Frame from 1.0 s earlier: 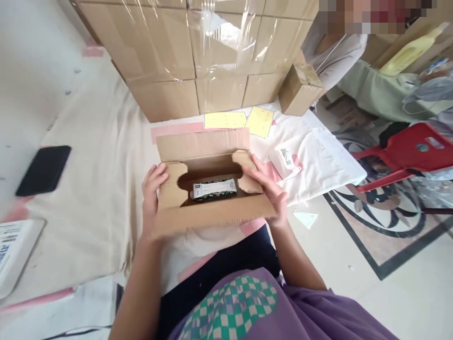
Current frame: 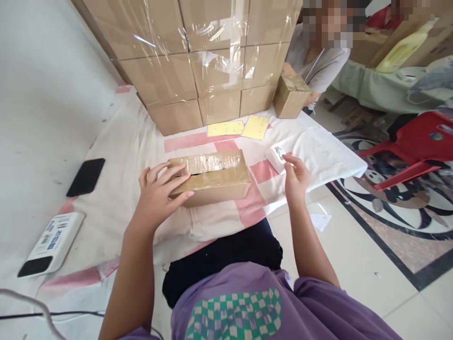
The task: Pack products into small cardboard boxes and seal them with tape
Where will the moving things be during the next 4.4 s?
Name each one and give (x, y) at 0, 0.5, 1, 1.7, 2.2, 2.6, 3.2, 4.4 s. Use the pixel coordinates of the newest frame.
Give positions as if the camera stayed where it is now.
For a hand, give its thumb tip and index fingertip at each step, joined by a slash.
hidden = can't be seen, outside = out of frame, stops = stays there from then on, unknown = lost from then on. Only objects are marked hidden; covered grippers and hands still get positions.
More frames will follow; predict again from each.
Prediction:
strip of clear tape: hidden hidden hidden (274, 204) (187, 179) (210, 163) (228, 160) hidden
left hand: (187, 188)/(189, 176) (299, 190)/(302, 164) (292, 165)/(278, 146) (280, 199)/(275, 205) (182, 159)/(185, 175) (210, 162)/(206, 163) (229, 165)/(227, 161) (232, 160)/(227, 151)
right hand: (286, 162)/(280, 158) (283, 160)/(287, 159) (294, 179)/(299, 181) (274, 202)/(279, 210) (245, 167)/(249, 159) (225, 156)/(226, 153) (235, 149)/(229, 151) (239, 152)/(232, 156)

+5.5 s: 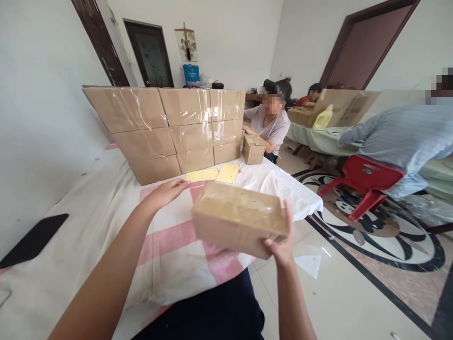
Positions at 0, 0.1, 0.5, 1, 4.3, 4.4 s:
small cardboard box: (241, 219) (279, 192) (266, 172) (256, 156) stops
right hand: (263, 236)/(283, 200) (290, 211)/(325, 190) (261, 184)/(283, 174) (255, 168)/(274, 158) (185, 202)/(178, 204) (185, 207)/(180, 210)

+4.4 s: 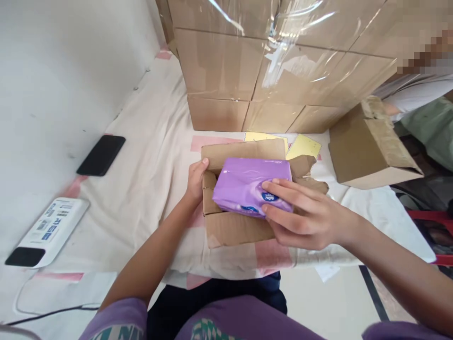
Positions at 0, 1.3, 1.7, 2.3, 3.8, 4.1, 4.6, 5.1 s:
small cardboard box: (248, 195) (256, 197) (251, 196) (254, 203) (258, 192) stops
purple tissue pack: (251, 186) (254, 195) (254, 195) (254, 195) hidden hidden hidden hidden
strip of clear tape: hidden hidden hidden hidden hidden hidden (349, 220) (342, 234)
right hand: (271, 224)/(267, 229) (352, 208)/(331, 177) (330, 212)/(284, 195) (297, 223)/(306, 188) (369, 228)/(358, 224) (344, 215)/(335, 216) (351, 216)/(356, 229) (351, 237)/(344, 246)

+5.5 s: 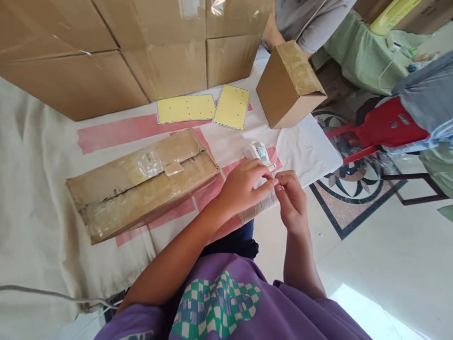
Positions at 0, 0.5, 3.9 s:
strip of clear tape: (273, 179) (132, 190) hidden
left hand: (275, 178)/(271, 181) (130, 196)/(133, 211) outside
right hand: (276, 185)/(272, 190) (226, 163)/(220, 152) (39, 141)/(48, 149)

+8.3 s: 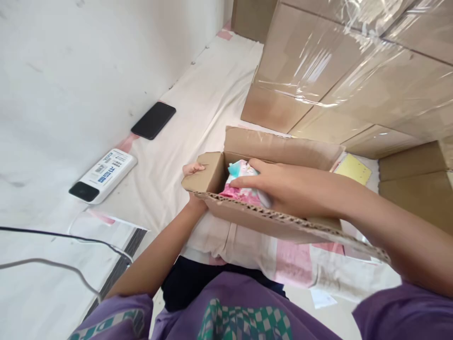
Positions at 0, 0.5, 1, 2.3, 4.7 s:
small cardboard box: hidden hidden (276, 198) (242, 181) outside
pink and white wet wipes pack: (242, 184) (263, 202) (263, 202) hidden hidden
right hand: (262, 205)/(234, 190) (305, 190)/(293, 151) (334, 227)/(310, 200) (384, 248)/(380, 256) (452, 244)/outside

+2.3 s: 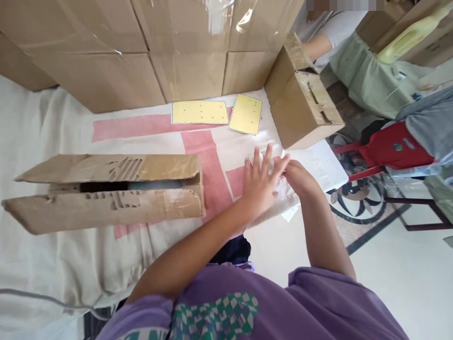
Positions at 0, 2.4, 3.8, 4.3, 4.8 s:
small cardboard box: (113, 192) (314, 114) (290, 84) stops
small cardboard box: (25, 68) (25, 68) hidden (122, 231) (106, 219)
red snack bag: hidden hidden hidden (99, 243) (108, 226)
left hand: (273, 190)/(285, 159) (63, 190)/(13, 155) outside (111, 257)/(106, 239) unknown
right hand: (275, 164)/(277, 171) (311, 131)/(361, 113) unknown

